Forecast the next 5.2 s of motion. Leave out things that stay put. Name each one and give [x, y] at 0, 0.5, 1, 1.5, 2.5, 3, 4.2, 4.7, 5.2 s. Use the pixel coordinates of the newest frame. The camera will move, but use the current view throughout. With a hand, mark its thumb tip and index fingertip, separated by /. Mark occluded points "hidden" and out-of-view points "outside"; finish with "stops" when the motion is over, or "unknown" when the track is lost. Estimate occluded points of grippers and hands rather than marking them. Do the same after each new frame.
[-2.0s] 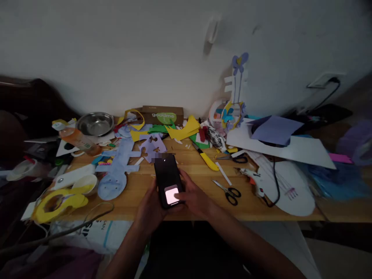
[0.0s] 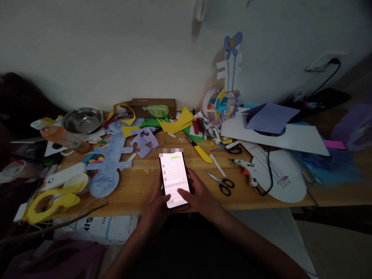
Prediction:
black smartphone: [174, 180] [173, 179] [175, 180] [175, 180] [180, 186] [184, 189] [171, 145] stops
left hand: [171, 194]/[161, 171] [162, 181]/[163, 171] [166, 188]/[162, 171] [170, 199]/[164, 171] [173, 208]/[167, 177] [176, 199]/[171, 178] [168, 152]/[163, 138] [166, 152]/[163, 140] [166, 149]/[163, 140]
right hand: [178, 189]/[179, 167] [181, 191]/[179, 169] [183, 194]/[180, 169] [179, 199]/[180, 170] [184, 177]/[188, 161] [195, 169]/[190, 160] [176, 156]/[175, 139] stops

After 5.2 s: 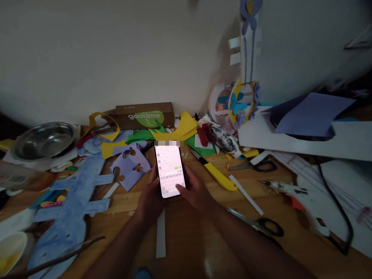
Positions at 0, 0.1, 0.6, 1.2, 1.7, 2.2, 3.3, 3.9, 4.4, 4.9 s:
left hand: [161, 177]/[157, 160] [161, 178]/[158, 161] [160, 177]/[159, 160] [164, 183]/[159, 160] [167, 191]/[161, 161] [171, 185]/[160, 161] [168, 185]/[162, 161] [167, 188]/[163, 162] [164, 177]/[162, 161] [166, 188]/[161, 162]
right hand: [176, 186]/[175, 163] [178, 184]/[175, 163] [176, 181]/[174, 164] [179, 184]/[176, 163] [178, 177]/[178, 164] [179, 180]/[175, 164] [176, 184]/[175, 165] [175, 187]/[175, 166] [181, 187]/[176, 164] [180, 187]/[176, 165]

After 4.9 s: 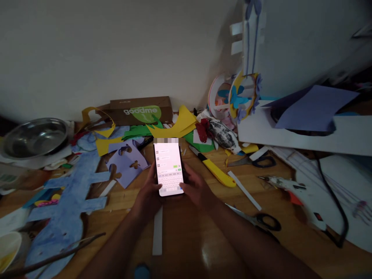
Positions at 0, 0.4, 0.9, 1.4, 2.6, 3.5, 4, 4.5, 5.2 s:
black smartphone: [169, 168] [169, 168] [169, 168] [169, 167] [170, 168] [170, 169] [134, 189] [110, 248] [132, 227]
left hand: [164, 186]/[158, 159] [164, 187]/[159, 158] [163, 185]/[159, 158] [162, 173]/[159, 158] [166, 176]/[158, 158] [161, 174]/[159, 159] [122, 197]/[125, 175] [94, 253]/[108, 224] [123, 248]/[117, 213]
right hand: [178, 185]/[174, 162] [178, 185]/[174, 163] [178, 185]/[173, 163] [176, 186]/[173, 162] [179, 177]/[175, 161] [179, 170]/[176, 163] unknown

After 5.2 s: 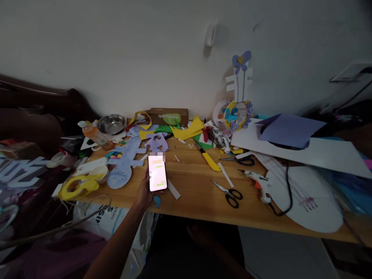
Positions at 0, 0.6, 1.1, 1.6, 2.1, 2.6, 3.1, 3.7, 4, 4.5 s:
black smartphone: [158, 173] [156, 173] [151, 180] [152, 179] [166, 180] [160, 179] [162, 177] [176, 181] [185, 184] [185, 177]
white paper strip: [173, 188] [173, 188] [173, 188] [173, 188] [179, 187] [186, 185] [194, 183] hidden hidden hidden
left hand: [154, 177]/[150, 166] [148, 173]/[152, 167] [140, 170]/[149, 167] [139, 170]/[150, 166] [168, 201]/[158, 171] [154, 201]/[150, 170] [153, 197]/[153, 168] [167, 200]/[169, 172] [174, 201]/[177, 174] [175, 192]/[176, 169]
right hand: [187, 228]/[191, 232] [188, 226]/[188, 223] [186, 226]/[188, 230] [184, 226]/[188, 237] [195, 188]/[193, 178] [172, 202]/[167, 191] [196, 189]/[196, 180] [189, 161]/[185, 171] [184, 167]/[190, 156] [185, 202]/[189, 172]

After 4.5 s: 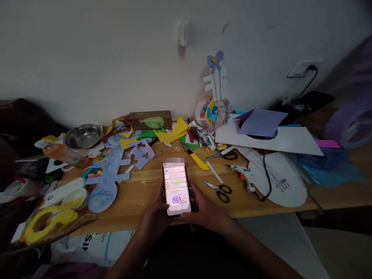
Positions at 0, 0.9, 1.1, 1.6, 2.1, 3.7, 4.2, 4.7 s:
black smartphone: [177, 188] [184, 192] [186, 195] [179, 192] [178, 191] [172, 182] [172, 185] [172, 185]
left hand: [169, 207]/[166, 179] [176, 210]/[174, 180] [177, 211]/[176, 182] [169, 211]/[169, 182] [170, 208]/[168, 180] [164, 199]/[161, 173] [161, 202]/[157, 175] [169, 206]/[161, 176]
right hand: [181, 217]/[181, 181] [187, 188]/[192, 163] [184, 200]/[179, 185] [190, 204]/[190, 180] [187, 198]/[188, 174] unknown

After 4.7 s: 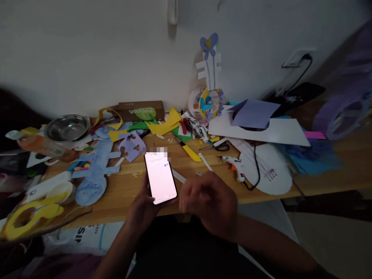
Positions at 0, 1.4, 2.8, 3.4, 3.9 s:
black smartphone: [160, 177] [171, 181] [167, 187] [168, 183] [167, 182]
left hand: [156, 198]/[149, 169] [161, 206]/[159, 169] [159, 219]/[152, 175] [160, 211]/[154, 172] [162, 209]/[155, 173]

